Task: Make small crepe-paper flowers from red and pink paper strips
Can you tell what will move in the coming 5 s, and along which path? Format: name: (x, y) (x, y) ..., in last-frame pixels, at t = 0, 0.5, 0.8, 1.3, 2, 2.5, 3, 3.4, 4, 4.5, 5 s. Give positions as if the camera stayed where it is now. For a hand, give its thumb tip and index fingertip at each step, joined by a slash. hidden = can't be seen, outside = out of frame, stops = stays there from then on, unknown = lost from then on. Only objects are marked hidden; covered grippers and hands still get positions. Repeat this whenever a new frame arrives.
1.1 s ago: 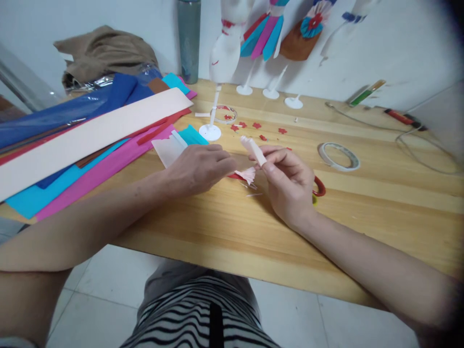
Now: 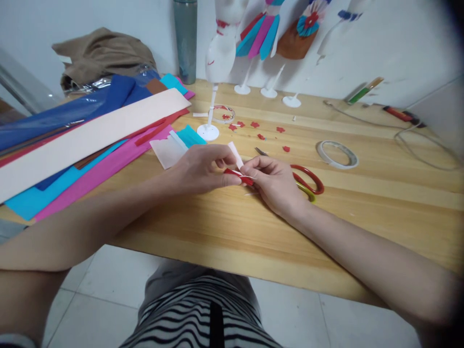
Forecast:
pleated pink paper strip: (236, 158) (241, 153) (256, 144) (251, 148) (230, 164) (231, 163) (235, 165) (238, 177) (236, 169) (238, 164) (235, 165)
pleated pink paper strip: (239, 173) (234, 180) (232, 176) (232, 174) (220, 206) (220, 206) (220, 206) (220, 206) (220, 206) (220, 206) (235, 190)
pleated red paper strip: (239, 177) (240, 174) (236, 170) (235, 168) (214, 203) (214, 203) (214, 203) (214, 203) (214, 203) (214, 203) (233, 196)
left hand: (237, 175)/(232, 174) (233, 173)/(229, 177) (231, 169)/(226, 175) (234, 168)/(225, 169) (235, 181)/(233, 168) (236, 172)/(233, 168) (236, 167)/(232, 164) (248, 185)/(237, 180) (223, 167)/(225, 166) (215, 202)/(224, 211) (230, 184)/(230, 194)
right hand: (238, 168)/(244, 174) (242, 165)/(248, 172) (252, 159)/(258, 166) (250, 163)/(254, 169) (236, 176)/(243, 183) (240, 172)/(246, 181) (238, 179)/(241, 162) (237, 180)/(237, 182) (236, 173)/(246, 183) (236, 169)/(246, 173) (238, 170)/(244, 176)

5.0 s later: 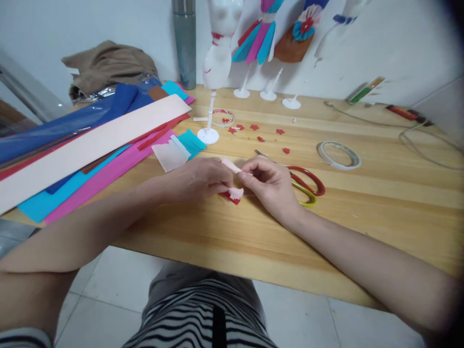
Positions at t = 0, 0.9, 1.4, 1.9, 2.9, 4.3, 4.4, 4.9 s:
pleated pink paper strip: (233, 168) (235, 176) (233, 175) (231, 179) (230, 178) (237, 169) (236, 168) (234, 173)
pleated pink paper strip: (233, 192) (230, 185) (231, 186) (230, 186) (229, 186) hidden hidden (235, 181)
pleated red paper strip: (231, 198) (225, 182) hidden hidden hidden (224, 177) (223, 175) (227, 181)
left hand: (229, 186)/(229, 196) (223, 178)/(223, 182) (226, 175)/(232, 177) unknown
right hand: (236, 173)/(243, 178) (226, 178)/(235, 184) (230, 178)/(234, 184) (231, 181)/(233, 185) (231, 178)/(232, 185) (234, 178)/(241, 159) (234, 176)/(241, 159) (236, 174)/(234, 172)

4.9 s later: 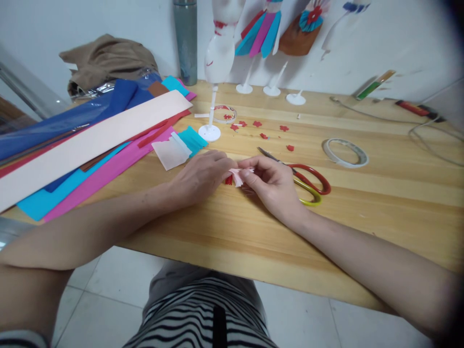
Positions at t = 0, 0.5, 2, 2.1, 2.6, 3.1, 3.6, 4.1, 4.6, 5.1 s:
pleated pink paper strip: (236, 171) (236, 172) (233, 167) (233, 166) (247, 155) (236, 168) (241, 163) (247, 158) (240, 164) (231, 178)
pleated pink paper strip: (237, 180) (236, 181) (236, 179) (235, 177) (230, 162) (222, 161) (215, 151) (223, 158) (226, 167) (227, 165)
pleated red paper strip: (229, 180) (228, 181) (229, 185) (224, 184) (223, 172) (220, 174) stops
left hand: (227, 170)/(230, 174) (225, 171)/(229, 177) (231, 175)/(233, 155) (229, 173)/(232, 154) (231, 167)/(228, 165) (227, 166)/(221, 162) (221, 153)/(214, 150) (226, 162)/(220, 159) (234, 170)/(226, 166) (228, 170)/(227, 166)
right hand: (238, 172)/(236, 170) (238, 173)/(237, 176) (234, 171)/(237, 174) (234, 170)/(237, 173) (249, 160)/(252, 169) (241, 167)/(242, 178) (244, 163)/(247, 173) (249, 161)/(253, 169) (244, 170)/(247, 174) (238, 180)/(239, 185)

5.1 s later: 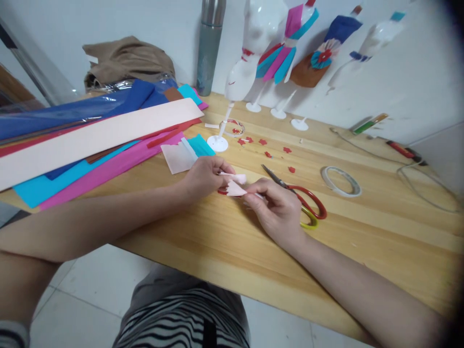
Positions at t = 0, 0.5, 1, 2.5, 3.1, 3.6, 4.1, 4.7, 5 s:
pleated pink paper strip: (238, 190) (233, 200) (242, 190) (244, 187) stops
pleated pink paper strip: (233, 177) (240, 180) (244, 182) stops
left hand: (234, 182)/(234, 178) (243, 183)/(236, 183) (240, 187)/(242, 186) (245, 192)/(238, 187) (246, 191)/(239, 191) (243, 191)/(239, 192) (243, 193)/(243, 185) (243, 188)/(239, 195) (247, 186)/(237, 194)
right hand: (245, 193)/(244, 199) (243, 202)/(240, 206) (248, 189)/(247, 193) (247, 189)/(249, 196) (238, 197)/(242, 176) (242, 193)/(248, 195) (247, 190)/(253, 198) (246, 190)/(251, 197) (250, 189)/(251, 191)

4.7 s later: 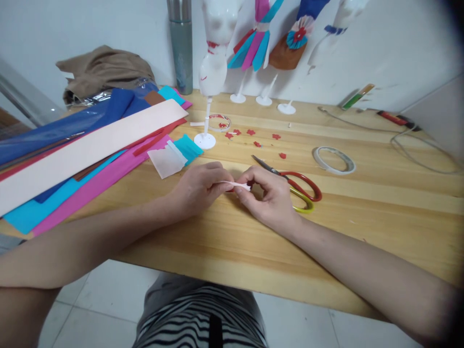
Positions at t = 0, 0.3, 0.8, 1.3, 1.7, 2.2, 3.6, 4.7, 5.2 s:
pleated pink paper strip: (233, 184) (232, 182) (232, 176) (233, 178) (233, 181) (233, 182) (236, 171) (219, 168) (237, 185)
pleated pink paper strip: (232, 183) (230, 180) (231, 174) (232, 176) (233, 180) (231, 180) (232, 168) (219, 164) (236, 181)
left hand: (231, 184)/(229, 191) (234, 181)/(226, 191) (231, 177)/(231, 180) (234, 179)/(232, 182) (233, 180)/(233, 185) (236, 184)/(239, 181) (237, 183)/(232, 163) (229, 166)/(227, 174) (227, 179)/(233, 186)
right hand: (235, 186)/(240, 192) (237, 184)/(239, 185) (256, 176)/(246, 168) (249, 179)/(241, 169) (233, 192)/(235, 177) (237, 185)/(244, 193) (244, 177)/(245, 183) (235, 182)/(237, 170) (229, 181)/(231, 170)

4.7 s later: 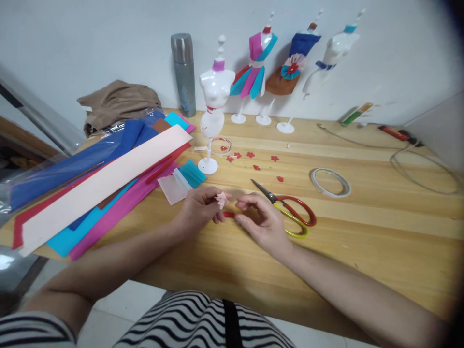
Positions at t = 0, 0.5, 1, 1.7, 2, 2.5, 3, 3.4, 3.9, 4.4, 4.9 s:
pleated pink paper strip: (221, 202) (238, 215) (234, 210) (238, 209) (239, 205) (239, 204) (239, 206) stops
pleated pink paper strip: (221, 198) (237, 211) (233, 208) (237, 208) (238, 203) (237, 202) (236, 204) (234, 202) (231, 193) (231, 197) (229, 196)
left hand: (230, 202)/(229, 207) (229, 208)/(234, 213) (224, 206)/(224, 214) (224, 208)/(224, 211) (230, 206)/(228, 204) (232, 210)/(229, 206) (234, 198)/(228, 205) (231, 201)/(226, 198) (225, 198)/(224, 196) (223, 198)/(229, 195) (225, 198)/(224, 194)
right hand: (235, 214)/(237, 203) (231, 213)/(232, 203) (232, 208)/(239, 214) (232, 207)/(238, 213) (238, 205)/(244, 208) (240, 205)/(246, 207) (239, 207)/(245, 208) (240, 208)/(244, 207) (240, 209)/(247, 211) stops

